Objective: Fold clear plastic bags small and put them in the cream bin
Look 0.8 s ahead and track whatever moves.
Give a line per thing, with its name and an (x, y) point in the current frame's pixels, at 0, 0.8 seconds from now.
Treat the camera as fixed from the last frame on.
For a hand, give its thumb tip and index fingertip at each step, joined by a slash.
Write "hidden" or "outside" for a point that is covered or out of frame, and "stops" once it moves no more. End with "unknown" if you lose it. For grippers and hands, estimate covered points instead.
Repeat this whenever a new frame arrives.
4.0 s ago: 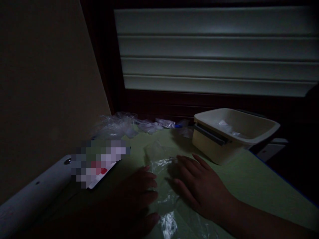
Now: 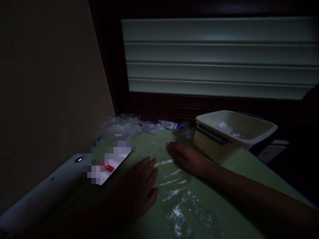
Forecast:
right hand: (172, 152)/(166, 146) (177, 163)/(175, 148)

